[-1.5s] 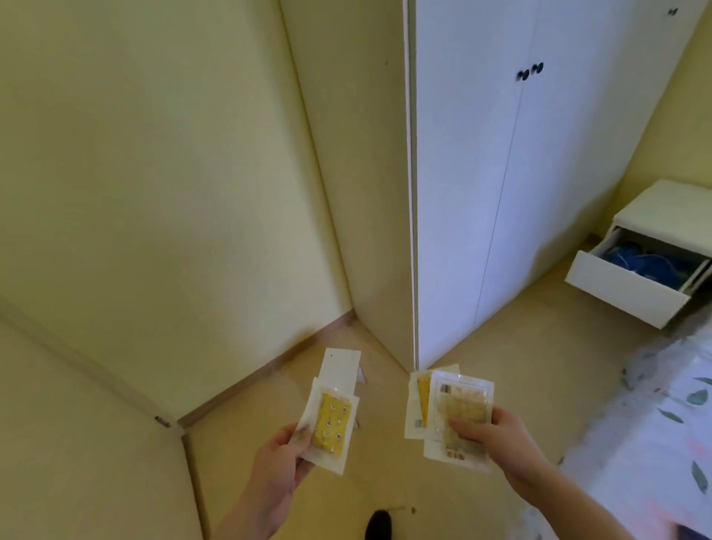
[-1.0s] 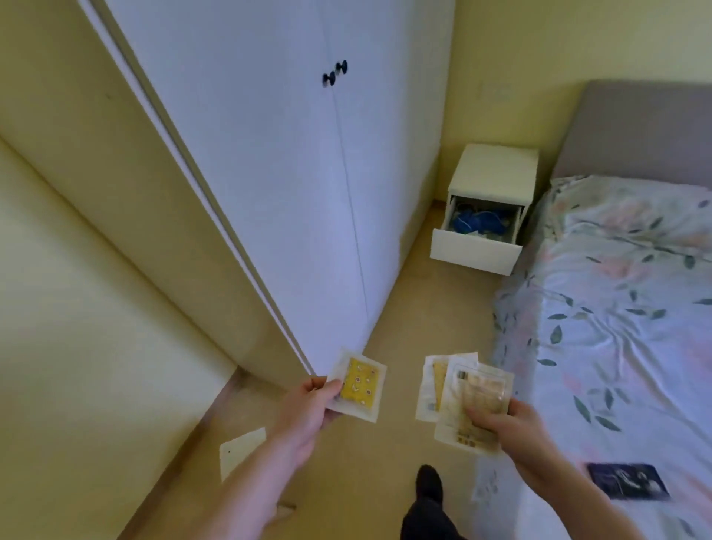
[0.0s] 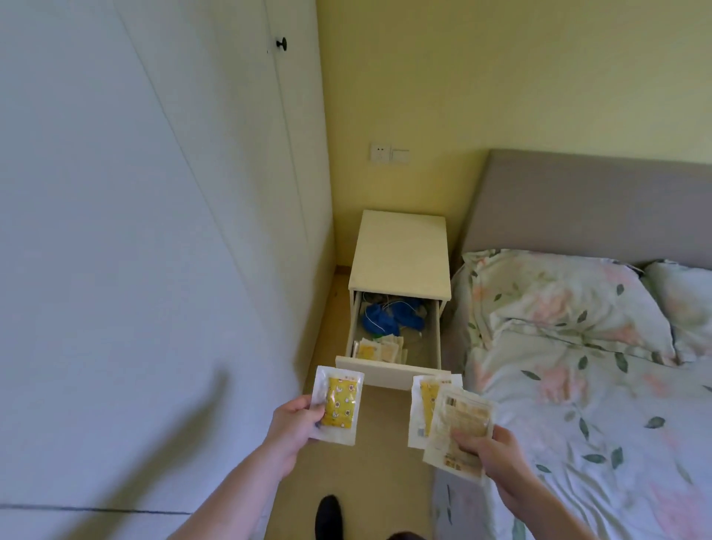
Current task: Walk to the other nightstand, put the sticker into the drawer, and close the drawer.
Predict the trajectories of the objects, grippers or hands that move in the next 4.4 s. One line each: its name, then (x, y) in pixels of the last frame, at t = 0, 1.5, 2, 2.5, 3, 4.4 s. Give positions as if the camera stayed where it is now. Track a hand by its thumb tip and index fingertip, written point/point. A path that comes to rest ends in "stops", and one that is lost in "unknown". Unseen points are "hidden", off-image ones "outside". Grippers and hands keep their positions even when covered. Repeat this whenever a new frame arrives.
yellow sticker packet: (338, 404) (371, 345) (374, 344) (373, 350) (371, 348) hidden
bunch of white and yellow sticker packets: (453, 425) (402, 337) (400, 340) (394, 335) (394, 336) (367, 332)
left hand: (324, 408)/(330, 401) (363, 343)/(364, 342) (366, 344)/(371, 344) (362, 354)/(372, 342) (360, 355)/(368, 353) (347, 325)/(359, 324)
right hand: (453, 441)/(452, 434) (404, 346)/(406, 348) (407, 352)/(406, 355) (401, 343)/(400, 341) (400, 343)/(399, 342) (381, 346)/(380, 334)

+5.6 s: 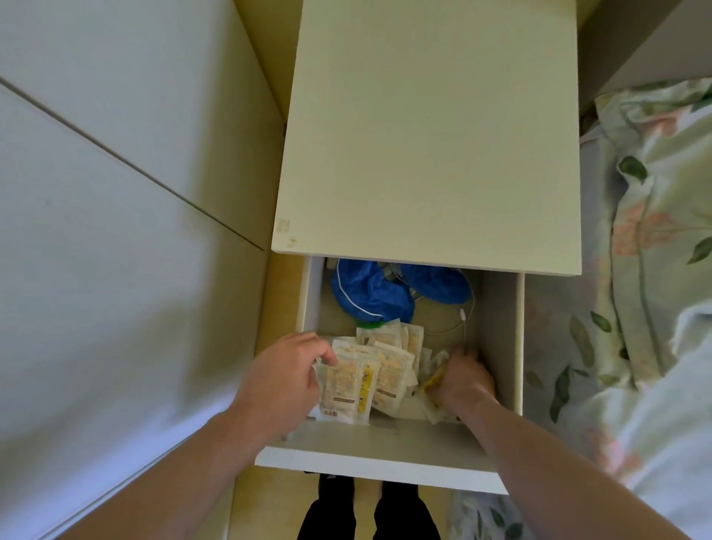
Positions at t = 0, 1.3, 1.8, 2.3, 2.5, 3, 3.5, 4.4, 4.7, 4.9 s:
yellow sticker packet: (436, 382) (417, 385) (426, 390) (386, 379) (386, 388) (390, 393) (430, 493) hidden hidden hidden
left hand: (311, 364)/(335, 363) (305, 359)/(330, 361) (321, 366)/(343, 367) (312, 365)/(333, 365) (311, 366)/(332, 368) (315, 368)/(337, 368) (308, 525)/(371, 497) unknown
right hand: (428, 386)/(453, 354) (426, 384)/(423, 340) (435, 388)/(425, 376) (396, 370)/(395, 363) (397, 376)/(409, 355) (406, 384)/(419, 352) (514, 533)/(504, 432) unknown

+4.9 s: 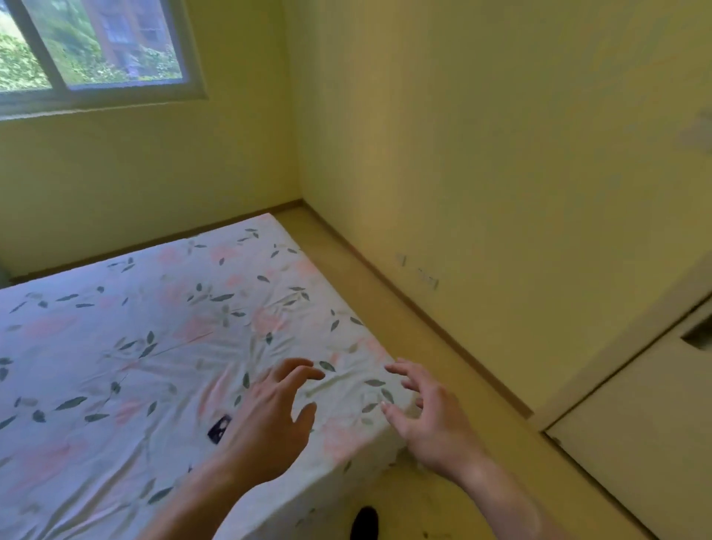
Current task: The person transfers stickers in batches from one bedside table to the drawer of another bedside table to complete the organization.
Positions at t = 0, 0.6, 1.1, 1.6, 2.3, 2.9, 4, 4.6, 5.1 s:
left hand: (323, 396)/(331, 370) (471, 246)/(475, 233) (448, 200)/(443, 183) (367, 155)/(360, 142) (307, 113)/(299, 101) (250, 102)/(241, 94) (137, 106)/(126, 101) (27, 103)/(15, 97) outside
right hand: (382, 400)/(385, 364) (528, 265)/(530, 247) (495, 193)/(489, 179) (404, 141)/(396, 130) (326, 99)/(317, 93) (274, 88)/(267, 82) (139, 90)/(126, 87) (42, 96)/(27, 94) outside

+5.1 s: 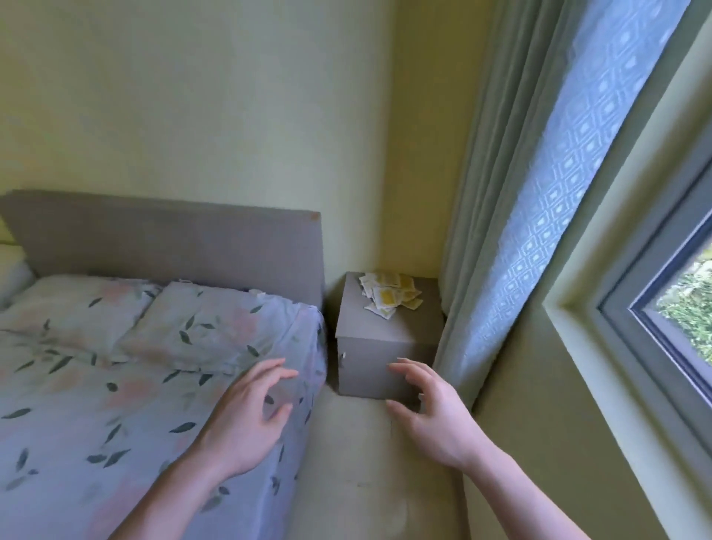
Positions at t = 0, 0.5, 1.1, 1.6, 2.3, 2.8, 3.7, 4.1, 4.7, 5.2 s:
stack of white-backed sticker packets: hidden (391, 280) (391, 280) (391, 280) (390, 277) (408, 282) (404, 303) (398, 301) (409, 302) (407, 267)
stack of yellow sticker packets: (387, 297) (387, 297) (387, 297) (387, 297) (387, 297) (387, 299) (368, 308) (381, 316) (376, 308) (364, 267)
left hand: (289, 405)/(299, 380) (301, 285)/(307, 272) (366, 257)/(368, 253) (372, 280)/(374, 275) (368, 295)/(368, 286) (389, 295)/(377, 293) (365, 306)/(364, 298) (380, 307)/(375, 308) (375, 303)/(372, 303) (363, 262)/(360, 261)
right hand: (390, 408)/(388, 372) (379, 291)/(378, 274) (412, 256)/(416, 249) (399, 264)/(406, 266) (383, 278)/(392, 278) (404, 280)/(404, 281) (399, 301)/(401, 303) (392, 300)/(396, 301) (404, 301)/(412, 296) (406, 270)/(405, 265)

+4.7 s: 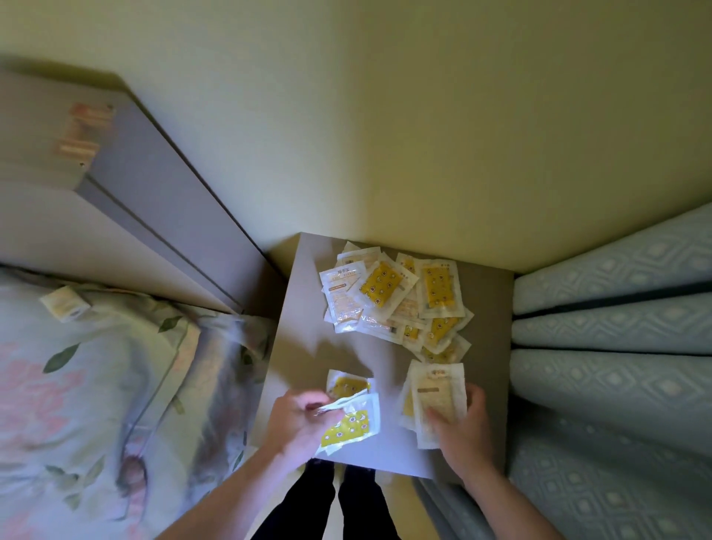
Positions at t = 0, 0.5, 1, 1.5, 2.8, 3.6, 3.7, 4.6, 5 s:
stack of white-backed sticker packets: (437, 401) (470, 489) outside hidden hidden hidden hidden hidden hidden
stack of yellow sticker packets: (348, 415) (278, 495) outside hidden hidden hidden hidden hidden hidden
left hand: (345, 415)/(335, 415) (261, 513)/(245, 522) outside unknown
right hand: (427, 409)/(449, 388) (461, 513)/(464, 505) outside unknown

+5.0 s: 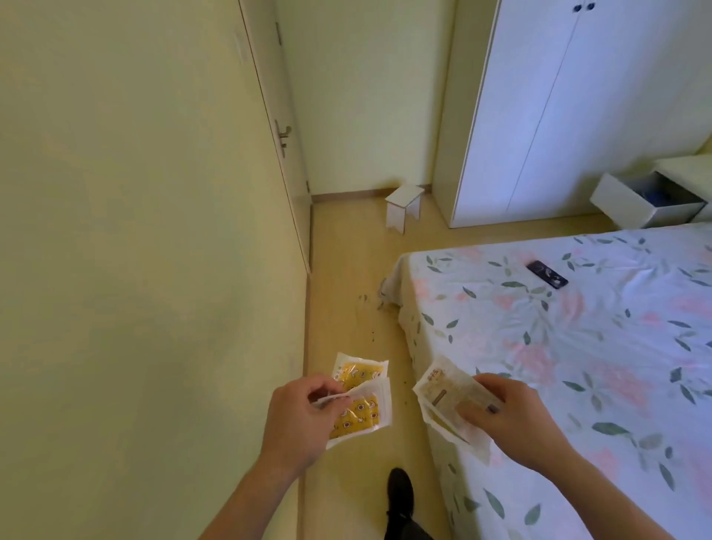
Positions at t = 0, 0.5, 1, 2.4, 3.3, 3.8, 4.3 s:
stack of white-backed sticker packets: (455, 405) (419, 227) (410, 164) (468, 100) (593, 96) (635, 100) (677, 118)
stack of yellow sticker packets: (358, 400) (357, 242) (360, 167) (442, 91) (560, 82) (603, 84) (642, 93)
left hand: (350, 396)/(347, 397) (352, 240)/(350, 237) (357, 167)/(355, 164) (441, 92)/(439, 88) (558, 82)/(556, 80) (604, 83)/(603, 82) (642, 92)/(640, 92)
right hand: (460, 405)/(457, 394) (424, 230)/(422, 223) (412, 168)/(410, 161) (470, 103)/(470, 97) (589, 99)/(594, 95) (631, 101)/(638, 101) (675, 117)/(681, 121)

